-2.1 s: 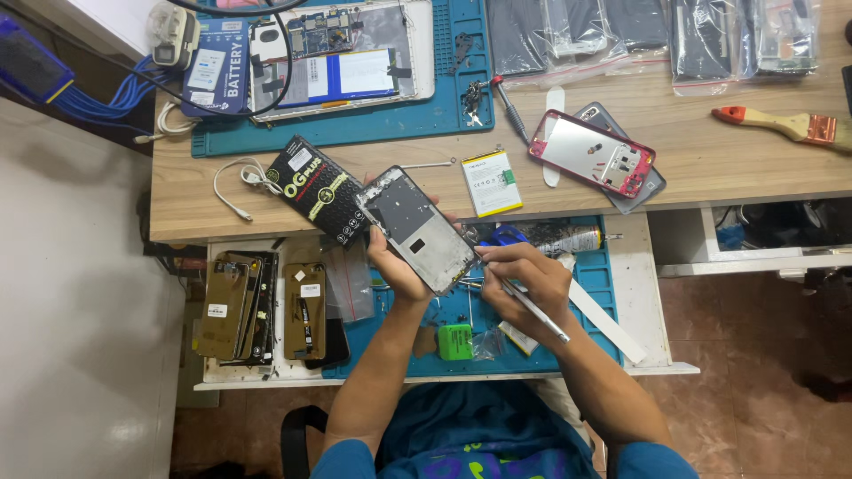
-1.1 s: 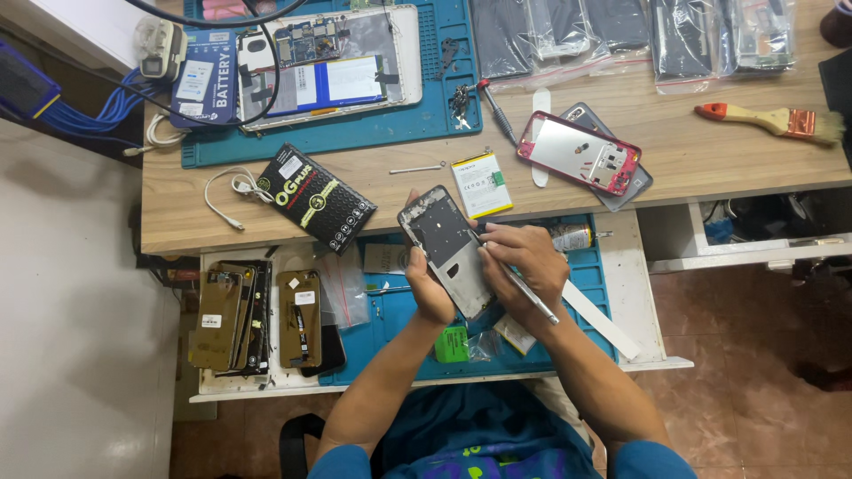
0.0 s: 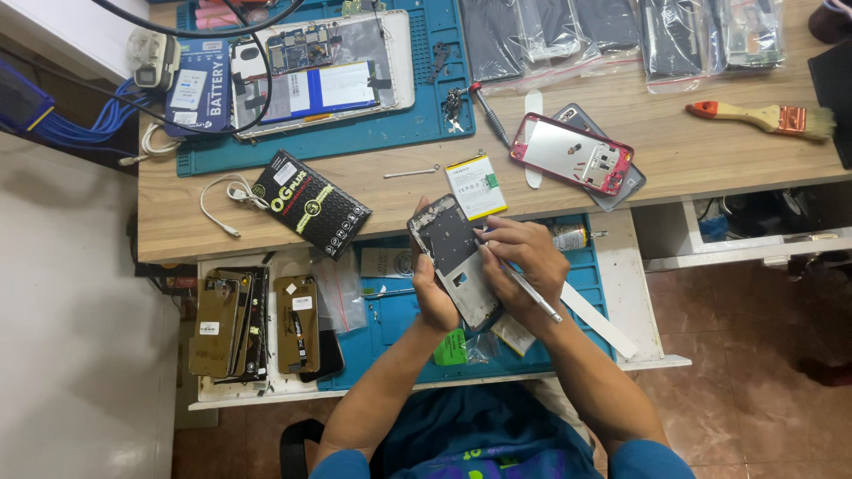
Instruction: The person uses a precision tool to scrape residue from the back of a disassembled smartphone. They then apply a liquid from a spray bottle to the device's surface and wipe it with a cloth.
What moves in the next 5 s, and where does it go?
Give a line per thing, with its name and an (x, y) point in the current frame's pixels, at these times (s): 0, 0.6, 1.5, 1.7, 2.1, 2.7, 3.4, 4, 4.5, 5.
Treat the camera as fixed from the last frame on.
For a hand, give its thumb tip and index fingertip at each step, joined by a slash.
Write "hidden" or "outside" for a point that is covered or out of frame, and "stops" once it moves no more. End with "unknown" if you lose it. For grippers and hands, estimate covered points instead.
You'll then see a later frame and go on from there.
disassembled smartphone frame: (455, 261) (481, 273) (439, 250) (425, 239) (452, 249) (470, 259) (468, 260) (463, 255) (462, 255) (457, 252)
silver precision knife: (520, 279) (537, 271) (533, 265) (521, 270) (538, 261) (555, 245) (557, 251) (551, 253) (549, 256) (538, 258)
left hand: (421, 257)/(422, 201) (447, 265)/(456, 207) (402, 228)/(456, 217) (387, 223)/(435, 206) (423, 230)/(471, 217) (449, 240)/(487, 231) (447, 239)/(489, 233) (435, 231)/(483, 223) (438, 228)/(480, 220) (431, 233)/(472, 220)
right hand: (480, 244)/(485, 250) (490, 230)/(497, 233) (493, 239)/(505, 230) (481, 251)/(489, 244) (495, 239)/(500, 230) (510, 220)/(514, 209) (507, 226)/(513, 224) (503, 228)/(502, 224) (503, 229)/(505, 229) (493, 232)/(495, 226)

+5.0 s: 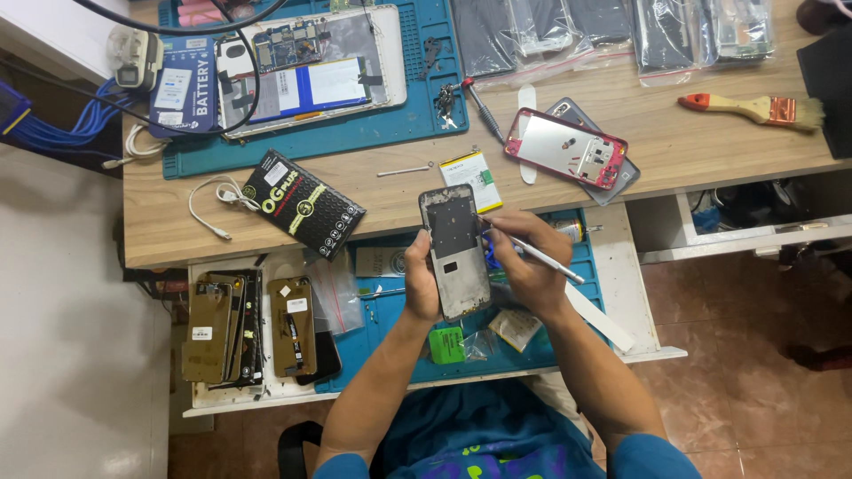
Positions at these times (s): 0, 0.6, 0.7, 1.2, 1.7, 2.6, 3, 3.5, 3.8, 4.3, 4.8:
disassembled smartphone frame: (454, 250) (460, 251) (456, 250) (454, 248) (455, 250) (447, 246) (440, 243) (429, 237) (409, 231) (407, 231) (424, 238)
silver precision knife: (537, 254) (546, 259) (543, 261) (542, 261) (540, 264) (536, 271) (526, 273) (524, 276) (506, 284) (502, 288) (500, 279)
left hand: (427, 231)/(469, 218) (427, 226)/(476, 215) (424, 225)/(476, 214) (424, 228)/(474, 214) (427, 226)/(477, 212) (416, 231)/(456, 217) (404, 228)/(449, 207) (392, 220)/(435, 197) (376, 223)/(412, 202) (367, 220)/(400, 197) (386, 228)/(428, 205)
right hand: (490, 229)/(493, 223) (492, 234)/(497, 236) (490, 234)/(494, 236) (489, 235)/(491, 237) (487, 236)/(489, 235) (481, 242)/(484, 244) (477, 244)/(479, 243) (475, 248)/(477, 243) (464, 260)/(463, 259) (466, 262)/(459, 259) (470, 250)/(464, 250)

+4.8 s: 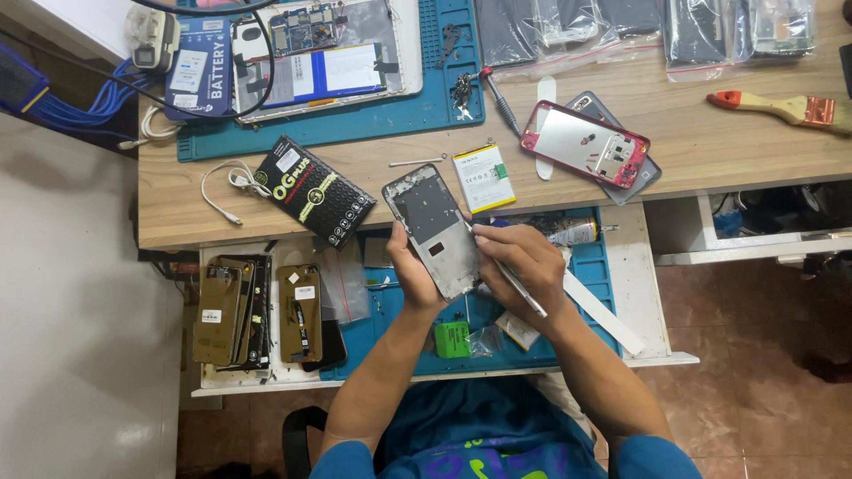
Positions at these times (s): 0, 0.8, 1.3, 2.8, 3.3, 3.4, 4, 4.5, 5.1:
disassembled smartphone frame: (434, 232) (447, 238) (452, 240) (476, 252) (478, 253) (478, 253) (482, 255) stops
silver precision knife: (510, 277) (516, 276) (522, 272) (533, 264) (533, 260) (532, 260) (529, 258) (554, 247) (569, 237)
left hand: (397, 220)/(440, 198) (412, 223)/(451, 200) (421, 224)/(458, 199) (447, 232)/(481, 218) (447, 228)/(488, 215) (448, 228)/(489, 215) (449, 229)/(498, 219) (460, 234)/(502, 225) (461, 230)/(498, 230)
right hand: (481, 246)/(475, 246) (488, 241)/(482, 241) (493, 239)/(487, 238) (504, 227)/(500, 226) (503, 226)/(502, 223) (503, 225)/(502, 222) (505, 223)/(503, 222) (517, 216)/(521, 212) (526, 212)/(528, 211)

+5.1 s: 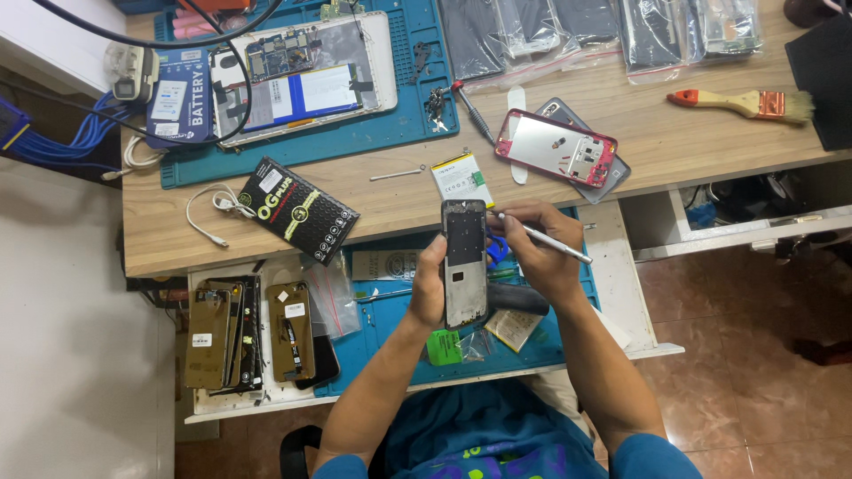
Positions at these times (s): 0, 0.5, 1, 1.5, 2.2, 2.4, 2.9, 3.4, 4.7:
disassembled smartphone frame: (465, 263) (462, 263) (457, 262) (455, 259) (451, 257) (448, 256) (443, 253) (441, 253) (403, 239)
silver precision knife: (543, 237) (543, 241) (543, 241) (539, 243) (535, 253) (533, 256) (528, 260) (526, 260) (516, 279)
left hand: (441, 237)/(477, 234) (441, 235)/(480, 236) (435, 232)/(478, 238) (430, 233)/(470, 231) (422, 229)/(468, 225) (421, 230)/(467, 229) (413, 226)/(462, 230) (411, 229)/(457, 223) (368, 227)/(403, 204)
right hand: (501, 215)/(503, 214) (499, 219)/(504, 220) (500, 222)/(504, 221) (496, 224)/(501, 225) (490, 233)/(493, 238) (485, 236)/(489, 241) (481, 242)/(485, 248) (480, 237)/(484, 244) (468, 261)/(472, 257)

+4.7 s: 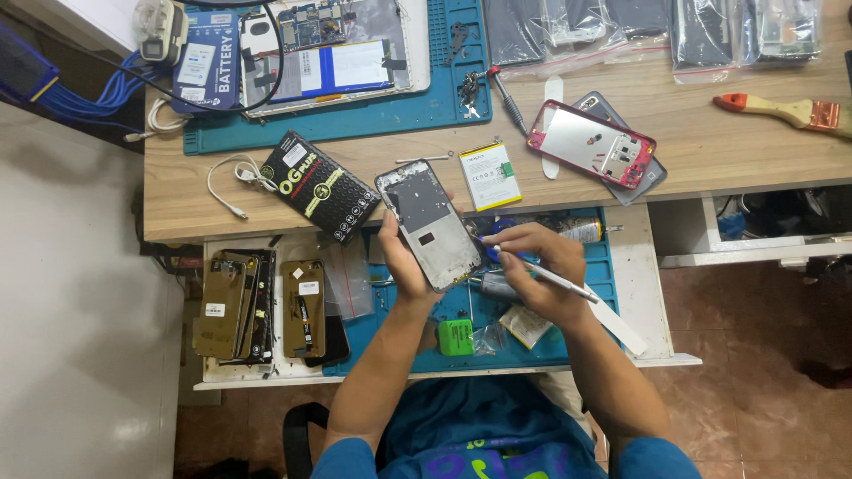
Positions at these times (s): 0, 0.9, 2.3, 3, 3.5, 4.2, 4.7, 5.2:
disassembled smartphone frame: (427, 225) (421, 222) (455, 236) (454, 235) (470, 244) stops
silver precision knife: (546, 275) (509, 289) (511, 272) (512, 274) (546, 248) (559, 246) stops
left hand: (392, 210)/(430, 190) (388, 215)/(423, 193) (433, 228)/(454, 207) (429, 230)/(459, 208) (444, 223)/(485, 203) (453, 225)/(491, 214) stops
right hand: (497, 253)/(501, 249) (475, 257)/(469, 257) (485, 241)/(479, 243) (483, 237)/(479, 239) (502, 223)/(504, 216) (507, 227)/(513, 221) (509, 231)/(513, 228) (505, 231)/(511, 230)

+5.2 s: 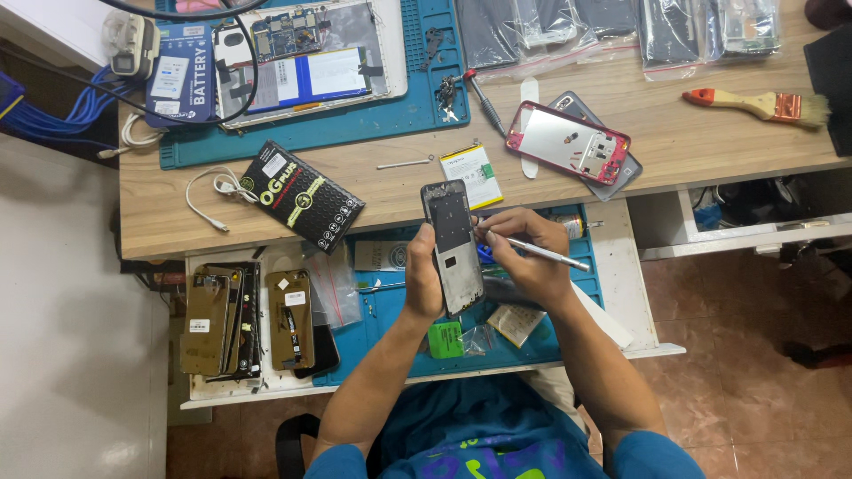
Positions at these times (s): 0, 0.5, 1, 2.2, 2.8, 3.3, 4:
disassembled smartphone frame: (453, 247) (452, 247) (456, 250) (446, 246) (454, 250) (409, 226) (400, 224)
silver precision knife: (538, 250) (538, 251) (542, 255) (535, 264) (540, 256) (520, 278) (514, 281)
left hand: (431, 226)/(472, 217) (426, 228)/(468, 217) (428, 228)/(473, 219) (418, 224)/(462, 210) (424, 236)/(468, 222) (367, 217)/(401, 188) (358, 222)/(391, 188)
right hand: (487, 233)/(492, 231) (485, 232)/(491, 230) (491, 238)/(495, 240) (483, 244)/(487, 248) (487, 233)/(493, 232) (469, 254)/(472, 249) (468, 252)/(473, 256)

